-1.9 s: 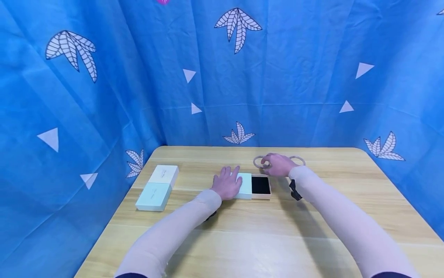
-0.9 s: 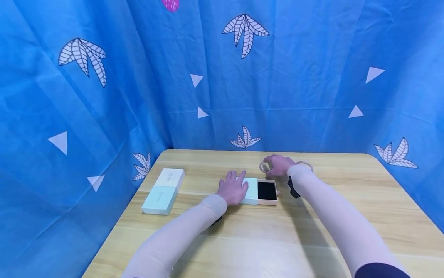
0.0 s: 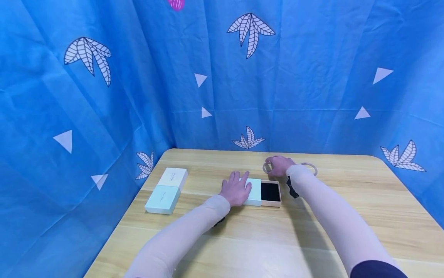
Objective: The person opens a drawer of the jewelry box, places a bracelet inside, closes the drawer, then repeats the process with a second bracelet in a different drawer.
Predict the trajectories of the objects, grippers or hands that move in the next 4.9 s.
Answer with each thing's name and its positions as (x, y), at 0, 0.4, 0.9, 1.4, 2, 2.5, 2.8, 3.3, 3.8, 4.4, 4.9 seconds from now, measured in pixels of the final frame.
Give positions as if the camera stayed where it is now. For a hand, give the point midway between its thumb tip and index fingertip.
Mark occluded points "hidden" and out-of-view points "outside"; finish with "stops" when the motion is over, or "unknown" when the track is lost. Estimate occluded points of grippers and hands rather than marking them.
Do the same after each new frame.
pale purple bangle bracelet: (271, 168) (271, 168) (271, 168) (271, 169) (272, 171) (274, 172) (274, 173) (275, 177) (275, 183) (273, 187) (271, 189)
right hand: (265, 169) (264, 170) (263, 171) (263, 170) (265, 170) (266, 172) (266, 175) (268, 179) (268, 184) (267, 189) (264, 191)

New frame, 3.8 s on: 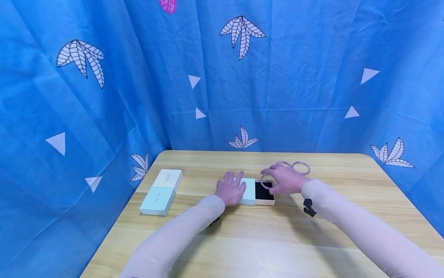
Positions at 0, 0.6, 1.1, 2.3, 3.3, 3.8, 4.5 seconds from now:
pale purple bangle bracelet: (268, 181) (267, 186) (264, 188) (262, 189) stops
right hand: (262, 183) (261, 188) (258, 190) (253, 189) (254, 189) (256, 189) (263, 189)

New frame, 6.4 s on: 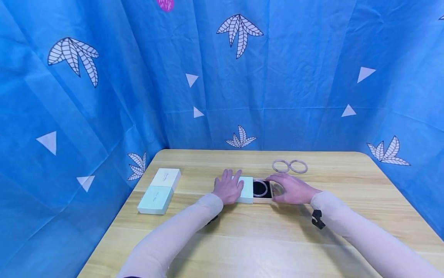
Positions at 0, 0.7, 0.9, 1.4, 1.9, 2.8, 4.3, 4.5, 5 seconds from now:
right hand: (266, 190) (263, 190) (261, 190) (259, 189) (257, 189) (254, 188) (251, 188) stops

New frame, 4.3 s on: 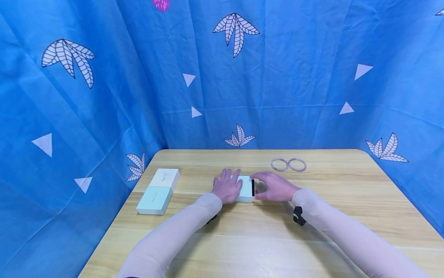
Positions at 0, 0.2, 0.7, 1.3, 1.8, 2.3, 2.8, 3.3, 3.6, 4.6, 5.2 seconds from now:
left hand: (238, 174) (238, 174) (238, 174) (238, 174) (238, 175) (238, 175) (238, 175) (238, 174) (237, 175) (233, 186) (234, 187)

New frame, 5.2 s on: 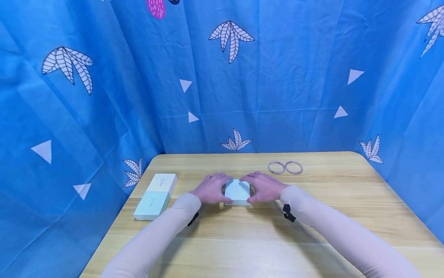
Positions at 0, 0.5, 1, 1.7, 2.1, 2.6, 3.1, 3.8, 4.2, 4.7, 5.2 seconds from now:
mint green jewelry box with sliding drawer: (237, 192) (245, 190) (261, 187) (286, 184) (300, 182) (316, 184) (328, 187) (332, 192) stops
left hand: (231, 190) (239, 189) (255, 185) (280, 181) (295, 180) (310, 182) (323, 186) (326, 190) stops
right hand: (240, 192) (248, 190) (264, 186) (289, 181) (303, 180) (318, 181) (331, 185) (334, 190) stops

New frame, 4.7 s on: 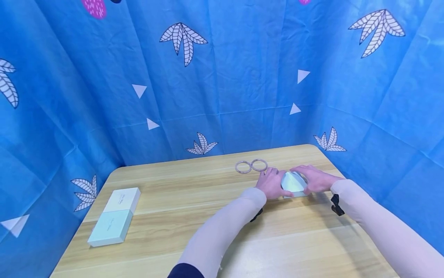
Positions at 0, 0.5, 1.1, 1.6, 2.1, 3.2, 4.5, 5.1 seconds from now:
left hand: (288, 184) (290, 184) (291, 183) (281, 182) (267, 185) (233, 194) (220, 203) (207, 203)
right hand: (296, 182) (298, 182) (297, 183) (287, 177) (277, 173) (281, 171) (285, 170) (284, 170)

